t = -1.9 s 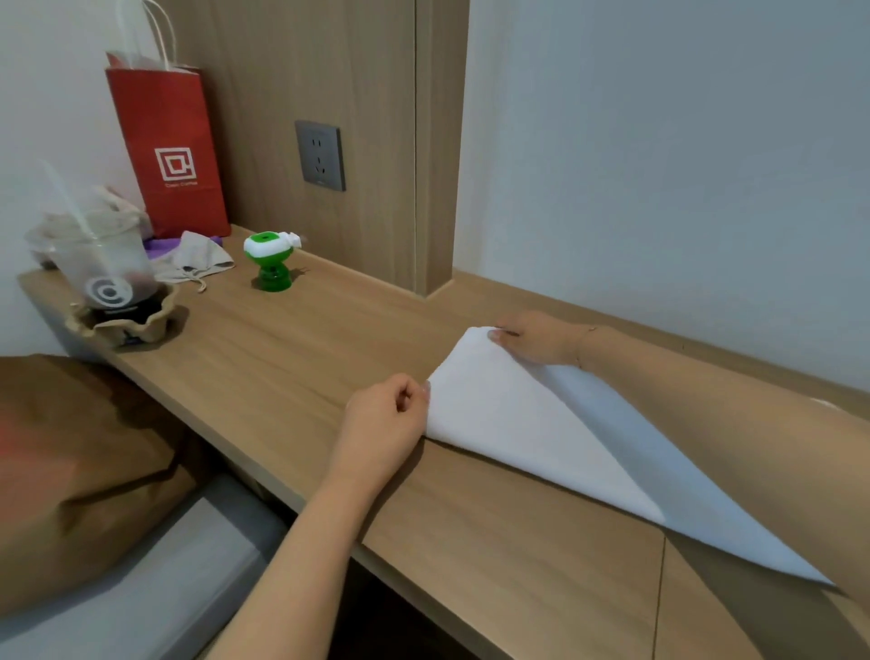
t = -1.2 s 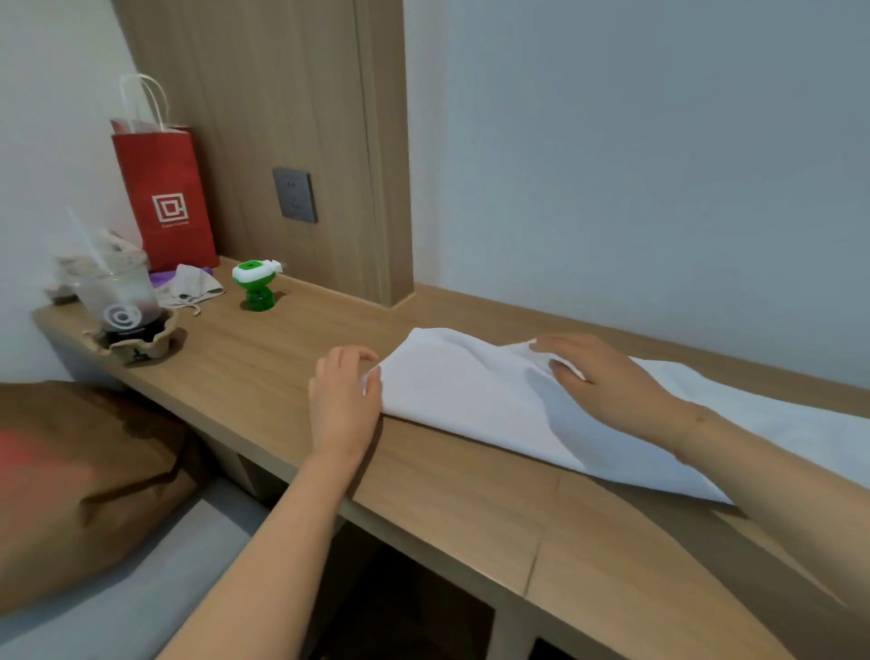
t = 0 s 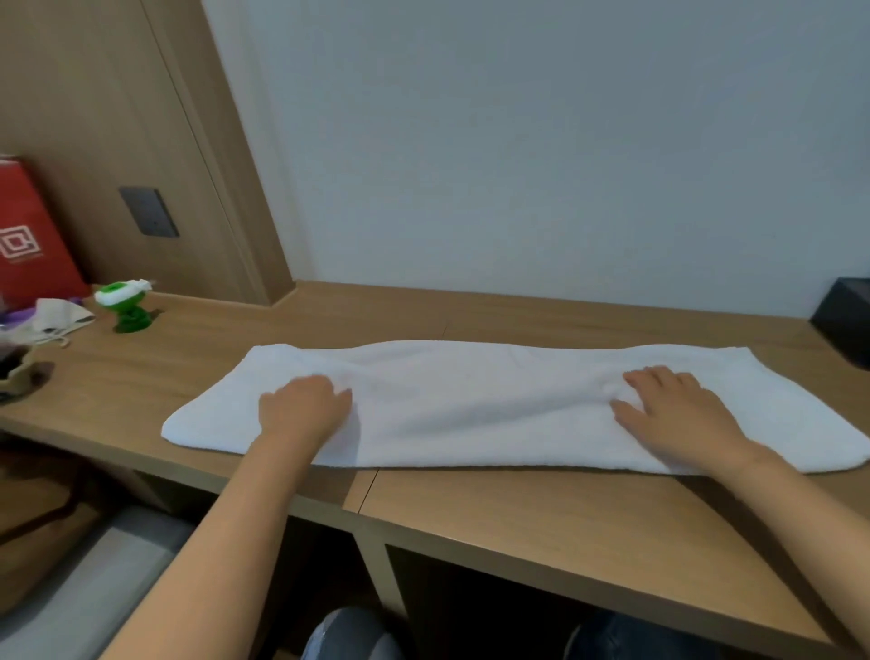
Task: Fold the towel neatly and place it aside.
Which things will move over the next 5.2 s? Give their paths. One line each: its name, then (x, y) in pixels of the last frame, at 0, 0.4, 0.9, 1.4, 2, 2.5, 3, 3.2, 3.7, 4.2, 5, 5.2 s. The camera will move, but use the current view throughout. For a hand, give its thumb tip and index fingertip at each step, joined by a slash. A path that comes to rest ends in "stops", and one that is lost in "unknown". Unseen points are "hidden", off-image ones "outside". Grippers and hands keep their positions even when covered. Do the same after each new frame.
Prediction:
white hand towel: (496, 406) (498, 407) (499, 415) (496, 403) (497, 405) (525, 403) (512, 399) (516, 401) (490, 395) (478, 396) stops
left hand: (341, 381)/(327, 393) (414, 384)/(403, 376) (396, 394)/(397, 387) (406, 337)/(378, 340) (405, 334)/(389, 328) (498, 381)/(486, 349) (565, 372)/(544, 342) (572, 385)/(554, 352) (527, 392)/(529, 365) (354, 383)/(342, 357) (258, 354)/(237, 375) (255, 357)/(231, 369)
right hand: (617, 400)/(629, 374) (551, 365)/(551, 363) (545, 368)/(563, 364) (550, 340)/(573, 344) (545, 345)/(568, 347) (594, 380)/(590, 346) (651, 360)/(649, 328) (660, 385)/(665, 350) (677, 365)/(691, 337) (442, 386)/(449, 353) (372, 384)/(378, 351) (372, 383)/(378, 350)

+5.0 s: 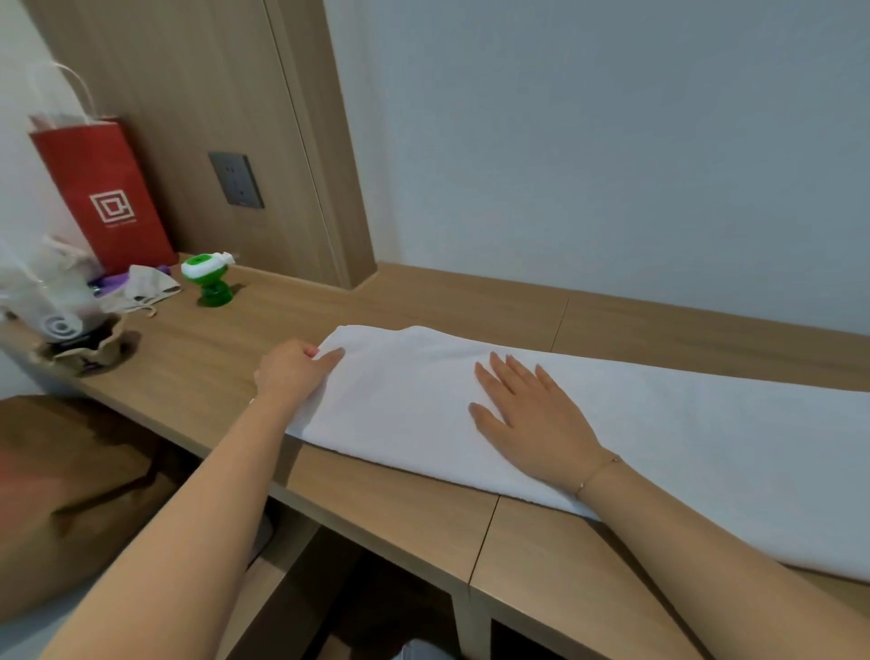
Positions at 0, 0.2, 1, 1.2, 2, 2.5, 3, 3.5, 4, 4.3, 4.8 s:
white hand towel: (605, 442) (605, 438) (609, 441) (606, 443) (627, 443) (665, 452) (724, 479) (762, 475) (772, 442) outside outside
left hand: (340, 347)/(317, 368) (337, 350)/(312, 361) (362, 345)/(356, 321) (357, 341)/(350, 319) (265, 377)/(247, 389) (292, 311)/(300, 319) (626, 299)/(602, 325) (766, 518)/(716, 497) (758, 508)/(740, 488) (723, 523)/(744, 498) (674, 507)/(719, 507)
right hand: (475, 402)/(479, 360) (475, 402)/(479, 359) (476, 403)/(490, 356) (477, 399)/(502, 353) (608, 461)/(595, 396) (599, 487)/(581, 409) (769, 401)/(733, 407) (683, 403)/(717, 443) (847, 346)/(831, 351) outside outside

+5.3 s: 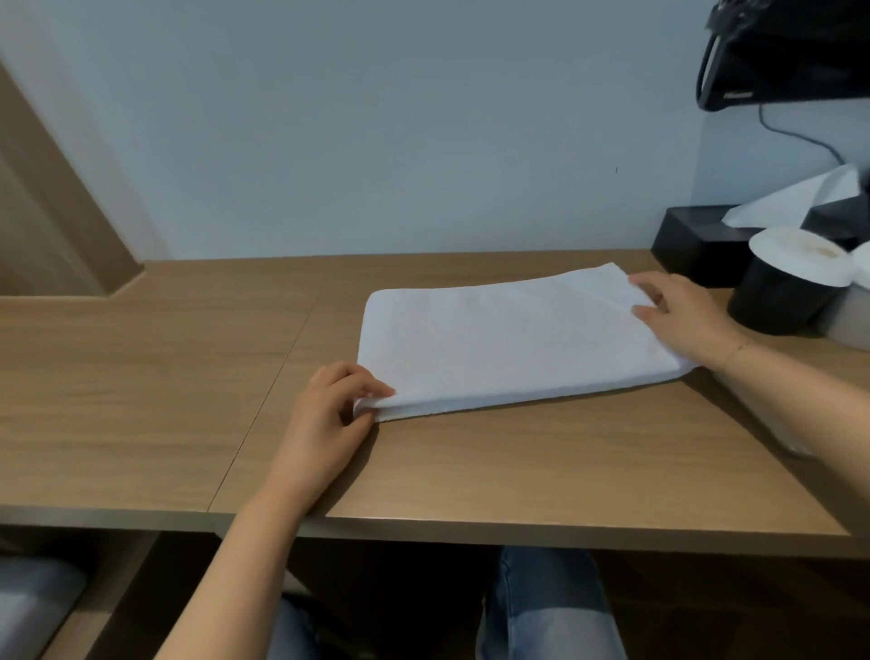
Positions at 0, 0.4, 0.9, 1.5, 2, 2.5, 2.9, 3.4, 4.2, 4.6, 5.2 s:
white hand towel: (510, 340) (506, 344) (444, 345) (443, 350) (441, 347) (438, 345) (438, 342) (448, 340) (442, 353) (441, 352) (465, 351)
left hand: (370, 408)/(391, 395) (369, 410)/(389, 411) (303, 349)/(332, 331) (370, 324)/(359, 297) (370, 322)/(359, 297) (374, 326)/(373, 299) (433, 348)/(443, 321) (330, 350)/(311, 323) (368, 313)/(358, 290) (367, 311)/(354, 285) (430, 314)/(426, 296)
right hand: (632, 305)/(628, 276) (637, 317)/(628, 284) (542, 301)/(531, 278) (495, 309)/(508, 280) (455, 332)/(465, 296) (536, 335)/(538, 299) (539, 330)/(538, 300) (390, 353)/(400, 315) (495, 298)/(514, 271) (498, 294)/(515, 272) (635, 329)/(632, 322)

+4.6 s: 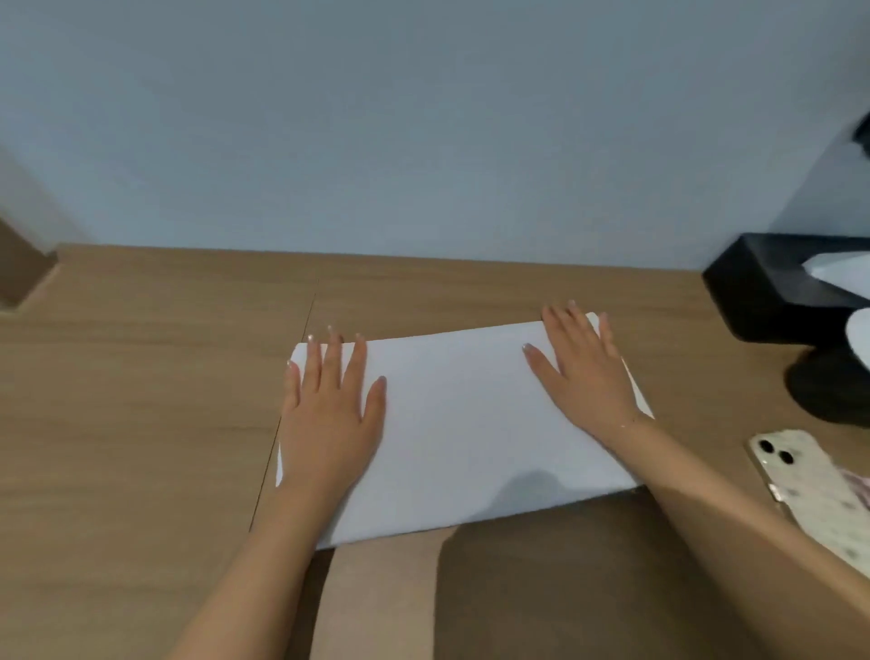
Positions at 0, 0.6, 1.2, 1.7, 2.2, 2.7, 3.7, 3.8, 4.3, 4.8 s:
white hand towel: (462, 425) (479, 488) (473, 498) (452, 410) outside hidden hidden hidden hidden hidden
left hand: (374, 379)/(354, 332) (459, 404)/(448, 362) (582, 376)/(553, 358) (459, 222)/(441, 232) unknown
right hand: (531, 347)/(549, 308) (708, 455)/(702, 437) (657, 477)/(682, 480) (625, 280)/(631, 243) outside unknown

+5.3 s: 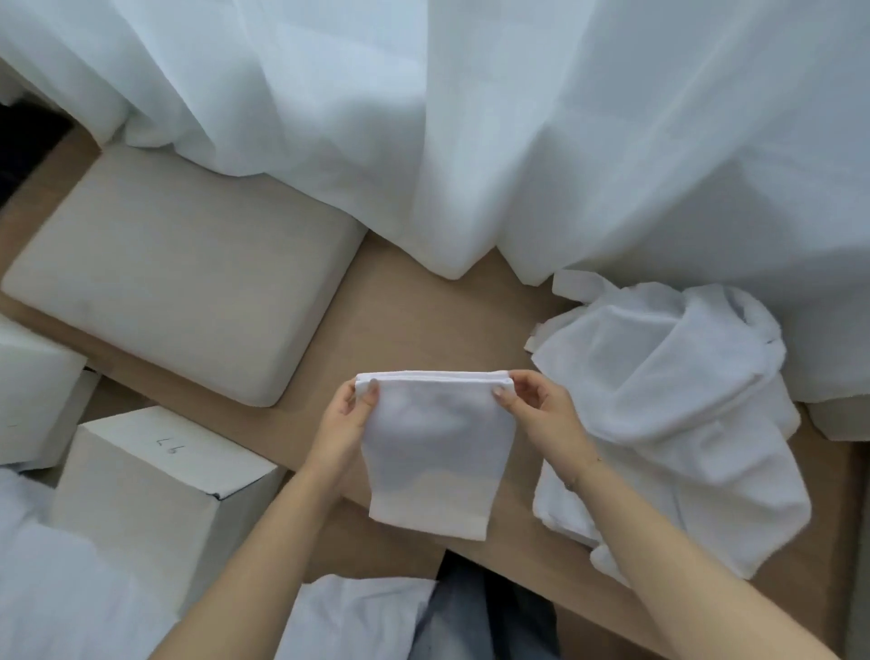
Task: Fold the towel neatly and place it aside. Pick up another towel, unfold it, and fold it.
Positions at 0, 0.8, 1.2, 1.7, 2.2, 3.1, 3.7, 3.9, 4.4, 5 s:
white hand towel: (435, 449) (433, 406) (432, 392) stops
crumpled white towel: (680, 401) (680, 401) (680, 401) (667, 367) outside (837, 623) stops
crumpled white towel: hidden hidden (592, 523) (592, 523) (592, 523) (632, 399) (836, 433) outside outside (796, 445)
crumpled white towel: hidden hidden hidden hidden hidden (837, 515) (837, 515) (837, 515) (703, 435) outside
left hand: (380, 378)/(386, 383) (409, 308)/(390, 298) (505, 357)/(499, 332) (604, 374)/(562, 349) (717, 390)/(664, 365) (642, 389)/(641, 375) (768, 395)/(739, 356) (783, 403)/(756, 361) (682, 419)/(660, 401) outside
right hand: (496, 385)/(493, 380) (479, 313)/(492, 303) (592, 357)/(596, 329) (681, 366)/(702, 328) outside (650, 443)/(676, 380) outside outside outside outside

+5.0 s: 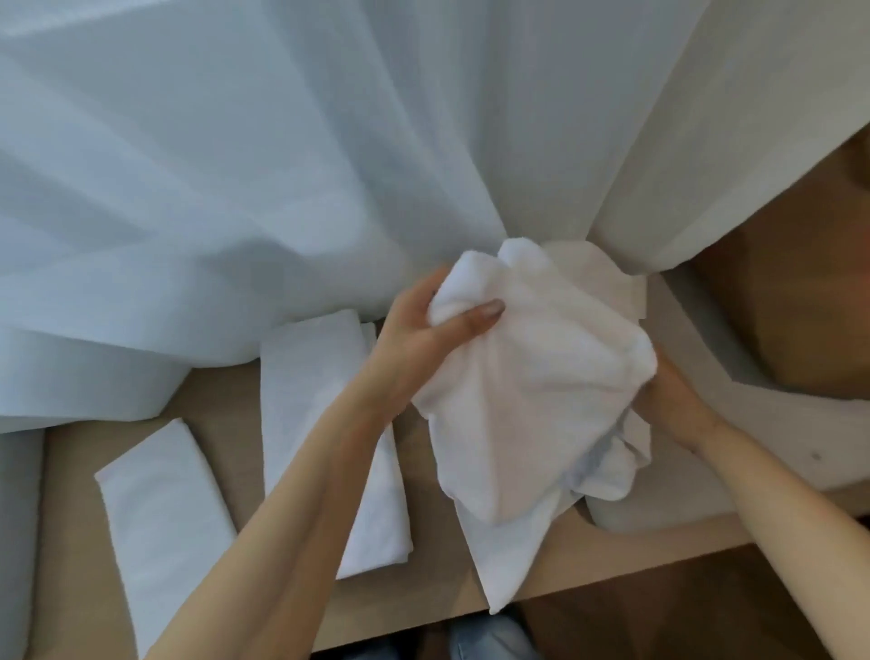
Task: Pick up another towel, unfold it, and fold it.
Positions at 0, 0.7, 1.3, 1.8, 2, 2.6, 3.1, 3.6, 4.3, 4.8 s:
white hand towel: (166, 531) (166, 531) (166, 531) (175, 535) (197, 530) (158, 529) (153, 550) (262, 483) (334, 437) (331, 435)
crumpled white towel: (530, 374) (598, 355) (610, 347) stops
left hand: (500, 303)/(495, 283) (592, 354)/(573, 303) (249, 492)/(246, 463) (97, 532)/(84, 525) (96, 507)/(91, 517) (60, 506)/(77, 511) outside/(15, 572) (118, 448)/(149, 453) (258, 346)/(253, 345) (266, 497)/(269, 493)
right hand: (607, 372)/(591, 336) (617, 399)/(662, 357) (309, 507)/(312, 450) (186, 486)/(206, 462) (173, 461)/(209, 442) (128, 459)/(143, 467) (118, 521)/(130, 517) (237, 406)/(242, 414) (330, 317)/(335, 327) (346, 476)/(364, 463)

